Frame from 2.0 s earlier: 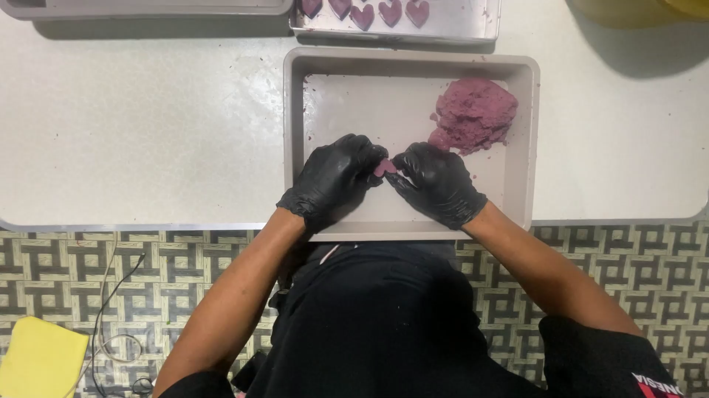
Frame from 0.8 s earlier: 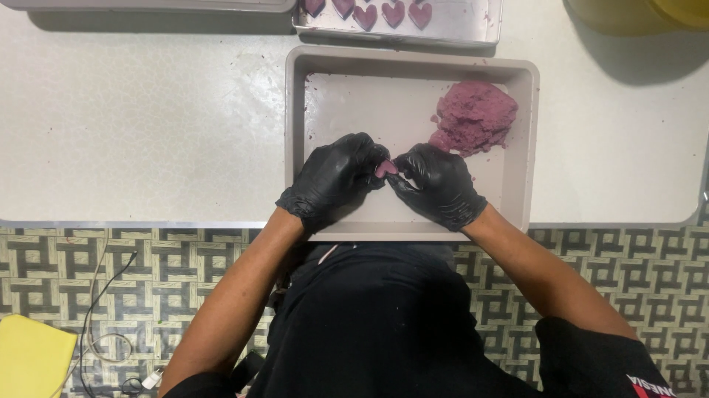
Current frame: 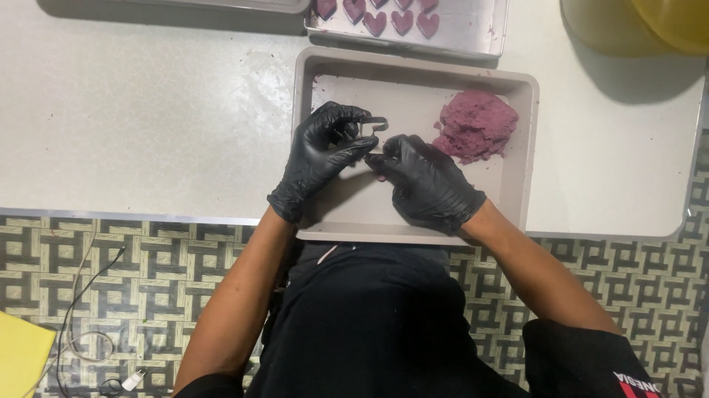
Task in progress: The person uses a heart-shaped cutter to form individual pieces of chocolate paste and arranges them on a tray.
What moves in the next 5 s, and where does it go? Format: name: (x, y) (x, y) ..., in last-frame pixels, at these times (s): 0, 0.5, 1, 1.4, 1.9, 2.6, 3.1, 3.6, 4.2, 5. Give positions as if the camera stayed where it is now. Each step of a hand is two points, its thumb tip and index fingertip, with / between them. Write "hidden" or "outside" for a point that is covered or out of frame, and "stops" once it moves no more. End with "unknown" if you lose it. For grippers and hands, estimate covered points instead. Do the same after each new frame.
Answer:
heart-shaped metal cutter: (372, 127) (373, 128) (372, 129) (371, 128) (387, 152) (381, 151) (379, 152) (384, 166) (380, 165) (363, 131)
purple paste heart: (380, 175) (380, 175) (388, 183) (419, 97) outside outside outside stops
left hand: (378, 135)/(370, 110) (379, 137)/(371, 110) (385, 139)/(375, 113) (383, 137)/(373, 112) (390, 163)/(378, 142) (381, 158)/(364, 155) (379, 156)/(359, 160) (378, 174)/(373, 168) (367, 173)/(372, 167) (361, 126)/(360, 102)
right hand: (402, 188)/(379, 168) (391, 174)/(381, 165) (397, 186)/(393, 179) (393, 188)/(386, 178) outside outside outside (434, 143)/(426, 119) (445, 167)/(442, 152) (382, 129)/(376, 117)

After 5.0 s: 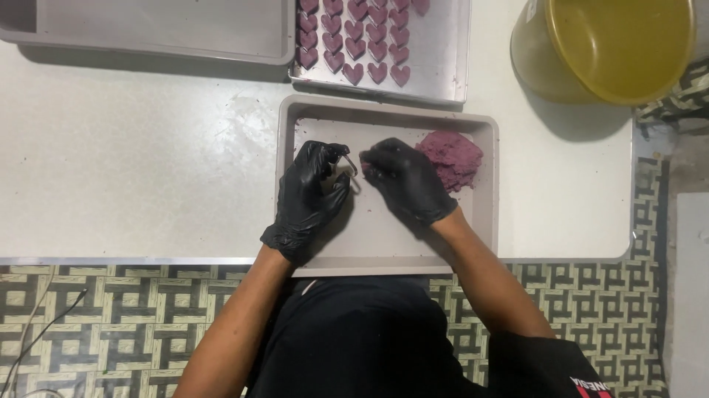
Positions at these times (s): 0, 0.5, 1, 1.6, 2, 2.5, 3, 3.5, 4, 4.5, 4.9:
heart-shaped metal cutter: (348, 174) (351, 178) (354, 179) (363, 194) (364, 196) (363, 197) (366, 198) (366, 200) (362, 202) stops
purple paste heart: (367, 168) (389, 216) (377, 222) (392, 178) (377, 189) (364, 195) (367, 197) (366, 199) stops
left hand: (346, 169)/(344, 148) (350, 180)/(356, 159) (347, 181)/(361, 162) (352, 199)/(352, 197) (352, 202)/(355, 197) (355, 200)/(353, 199) (353, 202)/(353, 198) (365, 219)/(359, 200) (361, 212)/(358, 206) (362, 211)/(357, 199) (357, 215)/(356, 207)
right hand: (364, 170)/(358, 159) (386, 220)/(385, 222) (368, 225)/(359, 217) (383, 188)/(380, 170) (376, 185)/(371, 182) (361, 197)/(361, 191) (386, 197)/(382, 188) (379, 209)/(369, 184) (365, 208)/(364, 199) (364, 201)/(361, 195) (369, 194)/(369, 191)

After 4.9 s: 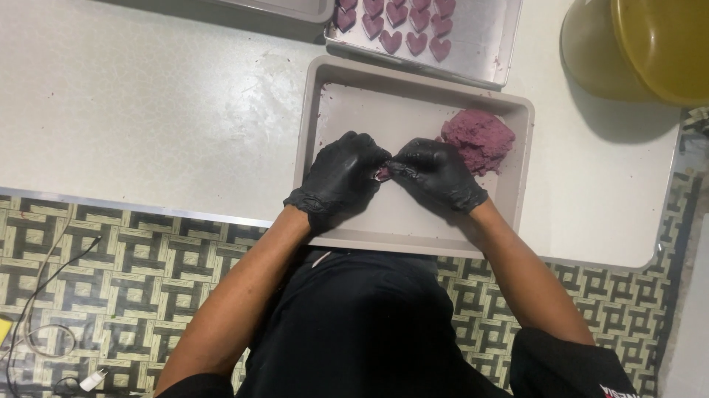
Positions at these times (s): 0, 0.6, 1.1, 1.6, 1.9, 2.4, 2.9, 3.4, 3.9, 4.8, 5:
small scrap of purple paste: hidden (411, 162) (408, 162) (417, 160) (415, 162) (412, 163) (406, 166) (399, 164) (392, 166) hidden hidden
left hand: (376, 189)/(376, 180) (378, 187)/(378, 179) (381, 189)/(385, 177) (378, 188)/(381, 184) (373, 183)/(374, 186) (383, 185)/(386, 176) (385, 178)/(386, 185) (383, 187)/(382, 187) (378, 185)/(380, 190) (379, 180)/(373, 172) (384, 183)/(376, 172)
right hand: (392, 168)/(392, 165) (385, 175)/(383, 165) (384, 180)/(387, 165) (392, 177)/(389, 162) (390, 178)/(389, 160) (390, 174)/(389, 164) (404, 160)/(389, 159) (387, 177)/(385, 156) (391, 172)/(388, 160) (399, 165)/(391, 157) (397, 167)/(390, 155)

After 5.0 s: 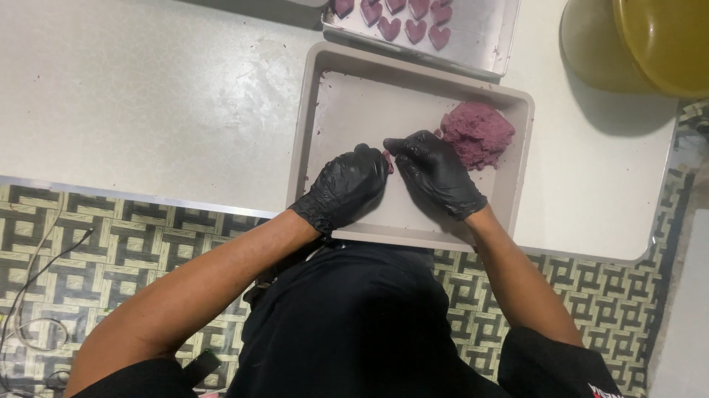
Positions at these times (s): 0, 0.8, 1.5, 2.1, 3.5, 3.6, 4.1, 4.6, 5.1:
left hand: (381, 171)/(374, 160) (375, 176)/(371, 175) stops
right hand: (395, 155)/(388, 142) (396, 167)/(388, 164) (405, 152)/(399, 140) (384, 155)/(383, 144) (399, 159)/(397, 154) (396, 162)/(395, 151) (400, 171)/(393, 168) (404, 171)/(399, 163) (393, 171)/(389, 157)

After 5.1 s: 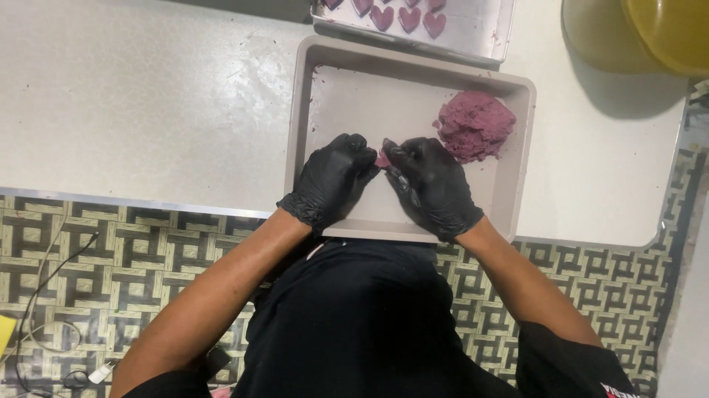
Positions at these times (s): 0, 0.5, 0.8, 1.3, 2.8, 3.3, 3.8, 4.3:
left hand: (371, 166)/(370, 174) (369, 165)/(368, 173) (367, 168)/(368, 174) (368, 172)/(372, 169) (362, 160)/(367, 157) (365, 198)/(367, 160) (382, 211)/(376, 156) (387, 212)/(380, 159)
right hand: (389, 168)/(385, 154) (405, 171)/(402, 145) (389, 169)/(392, 162) (377, 175)/(381, 151) (394, 153)/(395, 153) (375, 161)/(387, 150) (384, 151)/(389, 153) (400, 153)/(396, 133)

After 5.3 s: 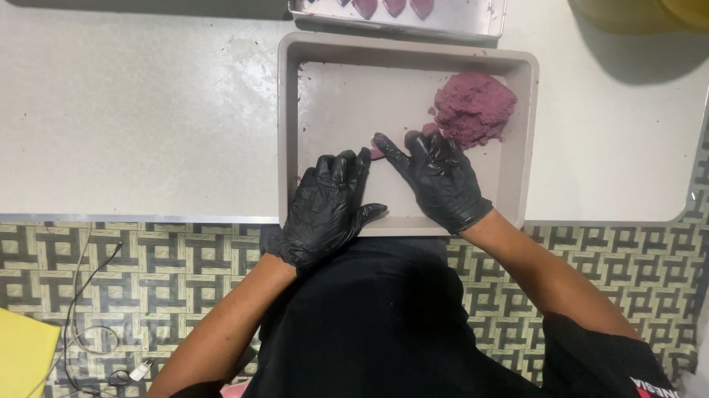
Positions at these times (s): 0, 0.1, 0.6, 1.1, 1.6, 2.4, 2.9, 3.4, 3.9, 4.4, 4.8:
heart-shaped metal cutter: (377, 150) (377, 149) (375, 147) (375, 147) (375, 147) (375, 150) (376, 151) (376, 152) (378, 153) (376, 149) (352, 121)
left hand: (385, 206)/(373, 148) (389, 204)/(369, 144) (368, 189)/(359, 149) (366, 191)/(360, 145) (363, 170)/(363, 156) (362, 158)/(364, 159) (359, 164)/(362, 160) (358, 169)/(364, 160) (359, 170)/(365, 159) (370, 165)/(364, 154) (355, 123)/(357, 129)
right hand: (406, 164)/(379, 142) (410, 164)/(379, 141) (415, 170)/(371, 147) (412, 157)/(371, 132) (391, 159)/(386, 131) (377, 166)/(372, 152) (376, 162)/(378, 154) (377, 167)/(380, 159) (383, 165)/(383, 159) (382, 164)/(362, 146) (397, 144)/(384, 119)

